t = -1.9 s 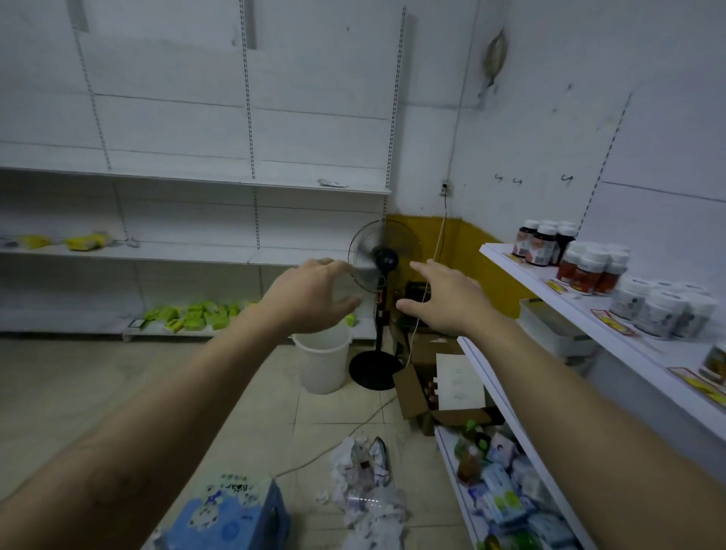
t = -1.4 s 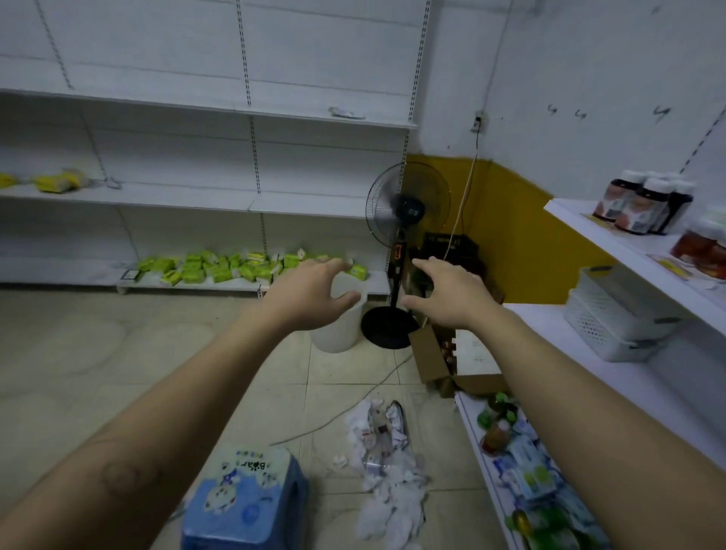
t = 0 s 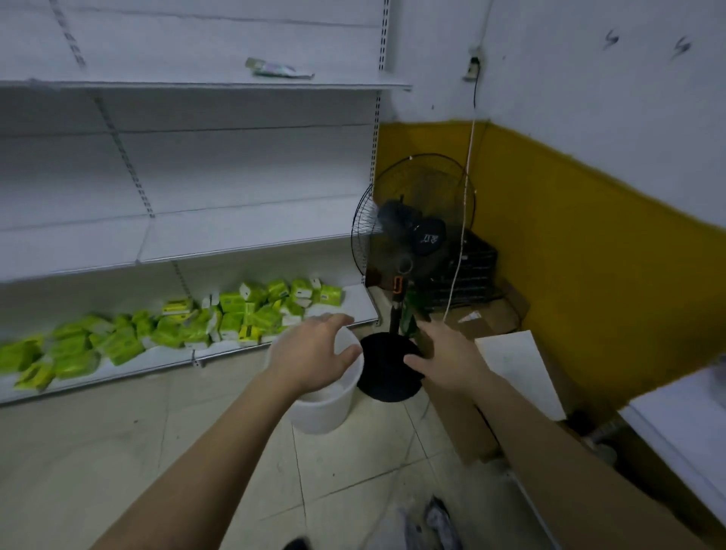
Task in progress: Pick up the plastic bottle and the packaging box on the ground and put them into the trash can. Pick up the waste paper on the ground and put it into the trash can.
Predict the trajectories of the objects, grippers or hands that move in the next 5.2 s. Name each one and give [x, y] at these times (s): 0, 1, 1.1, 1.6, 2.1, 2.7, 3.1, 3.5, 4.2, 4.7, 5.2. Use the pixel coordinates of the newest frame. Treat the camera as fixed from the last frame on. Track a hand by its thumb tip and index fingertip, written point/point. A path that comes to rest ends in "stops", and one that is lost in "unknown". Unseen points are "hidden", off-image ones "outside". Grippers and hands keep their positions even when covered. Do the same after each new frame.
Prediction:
crumpled gray packaging with white label: [440, 524] [440, 524] [440, 524] [440, 524] [440, 524] [444, 537] [466, 525] [475, 477] [331, 343] [331, 344] hidden
clear plastic bottle with red and white label: hidden outside outside outside outside outside outside [480, 519] [360, 357] [342, 346] hidden
left hand: [360, 342]/[352, 313] [498, 374]/[508, 362] [513, 394]/[522, 385] [492, 449]/[495, 450] [458, 500]/[463, 504] [443, 527]/[449, 525] [466, 520]/[465, 514] [477, 475]/[475, 468] [329, 339]/[327, 337] [352, 367]/[353, 353] [471, 441]/[485, 432]
right hand: [403, 353]/[416, 320] [516, 424]/[547, 433] [526, 444]/[554, 457] [475, 489]/[487, 513] [437, 525]/[441, 545] outside outside [467, 504]/[490, 531] [351, 357]/[365, 359] [363, 366]/[389, 369] [482, 455]/[516, 485]

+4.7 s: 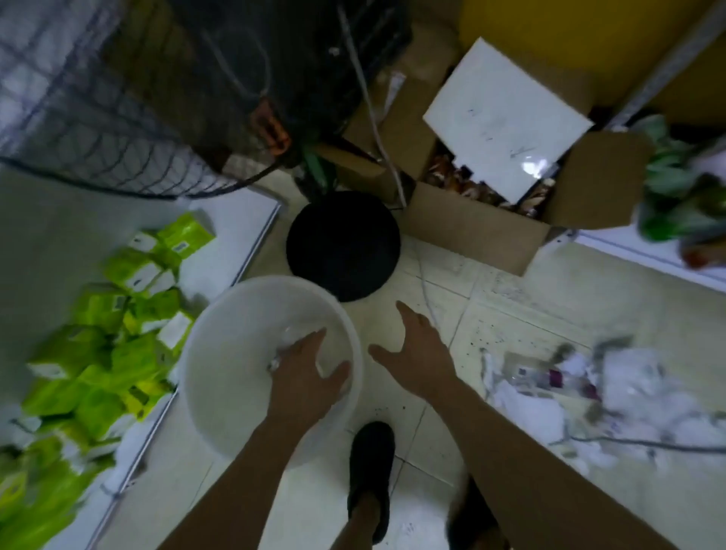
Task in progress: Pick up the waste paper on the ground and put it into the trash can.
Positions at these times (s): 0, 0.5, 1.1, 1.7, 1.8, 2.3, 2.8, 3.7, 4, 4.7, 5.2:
small white tissue: hidden hidden [721, 429] [721, 429] [721, 429] [721, 429] [706, 419] outside outside outside outside
crumpled white tissue: hidden hidden [716, 445] [716, 445] [716, 445] [716, 445] [712, 437] outside outside outside outside
triangular white tissue scrap: hidden hidden hidden hidden hidden hidden hidden [716, 474] [719, 470] outside outside
left hand: [351, 360]/[323, 328] outside/[701, 281] outside outside outside [717, 440]/outside [680, 409]/[704, 409] outside outside outside outside
right hand: [367, 343]/[401, 298] outside outside outside outside [713, 460]/outside [687, 418]/[717, 445] [724, 475]/[709, 475] outside outside outside

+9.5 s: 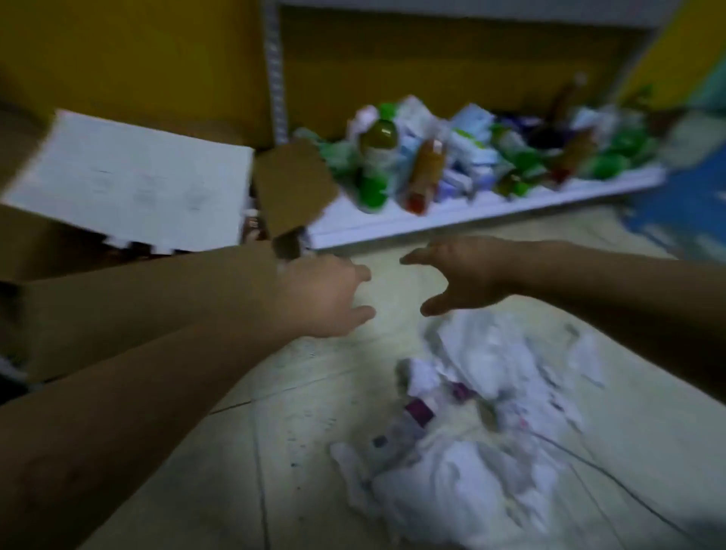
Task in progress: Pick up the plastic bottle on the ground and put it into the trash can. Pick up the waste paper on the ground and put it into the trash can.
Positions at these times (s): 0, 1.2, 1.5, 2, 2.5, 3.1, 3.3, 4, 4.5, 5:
plastic bottle with purple cap and label: [411, 421] [422, 414] [423, 389] [409, 319] outside outside stops
clear plastic bottle with white barcode label: hidden [494, 380] [510, 368] [520, 289] outside outside hidden hidden hidden hidden
large white tissue sheet: [437, 490] [437, 490] [437, 490] [437, 490] [437, 490] [437, 490] [437, 490] [437, 490] [454, 494] [472, 471]
left hand: [381, 306]/[371, 271] [440, 435]/[409, 401] [456, 433]/[423, 398] [470, 396]/[424, 328] unknown
right hand: [418, 309]/[400, 253] [492, 409]/[530, 396] [506, 395]/[551, 395] [517, 354]/[549, 337] outside outside [37, 530]/[24, 367] [448, 545]/[453, 471] [506, 513]/[535, 473] [525, 484]/[509, 476]

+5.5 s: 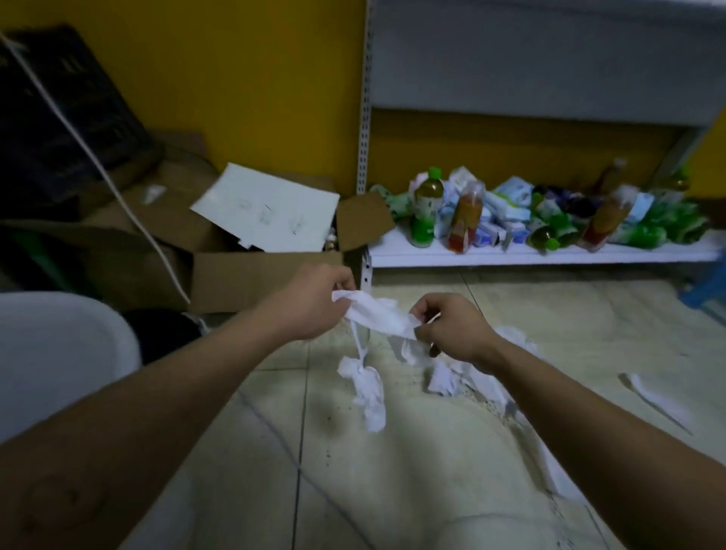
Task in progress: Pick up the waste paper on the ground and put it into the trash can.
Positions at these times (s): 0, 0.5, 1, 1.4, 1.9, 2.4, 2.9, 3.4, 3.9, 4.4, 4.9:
large white tissue sheet: [377, 318] [145, 264] [44, 503] [44, 503] [44, 503] [44, 503] [44, 503] [44, 503] [44, 503] [44, 503] hidden
crumpled printed paper ball: [445, 379] [445, 379] [445, 379] [445, 379] [445, 379] [445, 379] [435, 374] [417, 399] [357, 247] [9, 345] [51, 467]
folded white tissue: hidden hidden hidden hidden [553, 474] [553, 474] [528, 483] [481, 445] [384, 245] [104, 298] [60, 425]
left hand: [349, 294]/[351, 302] [37, 260]/[18, 270] outside [158, 340]/[161, 300] [417, 374]/[407, 345] [461, 415]/[452, 390] [445, 411]/[449, 376] [421, 402]/[415, 393] [373, 241]/[354, 228] [34, 330]/[18, 317] outside
right hand: [418, 331]/[412, 326] [130, 274]/[129, 273] outside [195, 329]/[199, 278] [458, 397]/[465, 376] [519, 461]/[534, 440] [505, 474]/[510, 469] [501, 430]/[487, 423] [379, 237]/[385, 231] [136, 305]/[139, 295] [70, 337]/[42, 327]

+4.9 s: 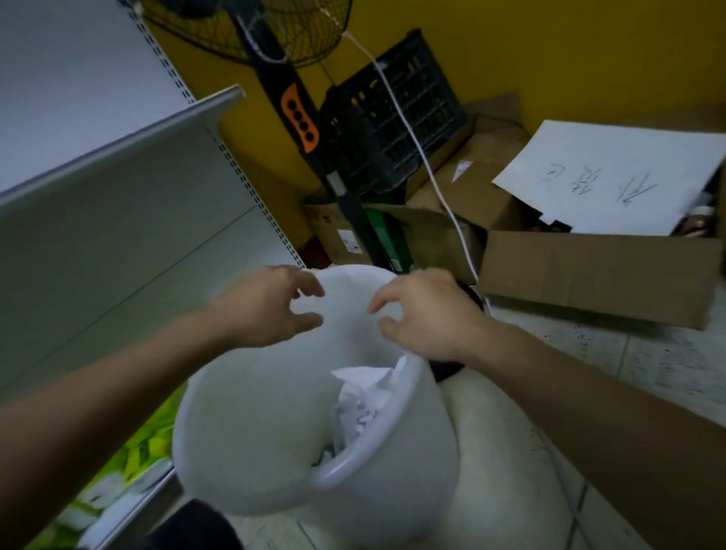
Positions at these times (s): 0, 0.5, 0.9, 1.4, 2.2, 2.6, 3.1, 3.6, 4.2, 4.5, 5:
wide white tissue: outside outside outside outside outside outside outside outside [352, 289] [294, 387] hidden
small white tissue: outside outside outside outside outside outside hidden hidden [412, 258] [345, 364] hidden
left hand: [323, 320]/[325, 293] outside outside outside outside outside outside outside [355, 269]/[360, 261] [293, 354]/[296, 337] outside
right hand: [378, 318]/[363, 304] outside unknown

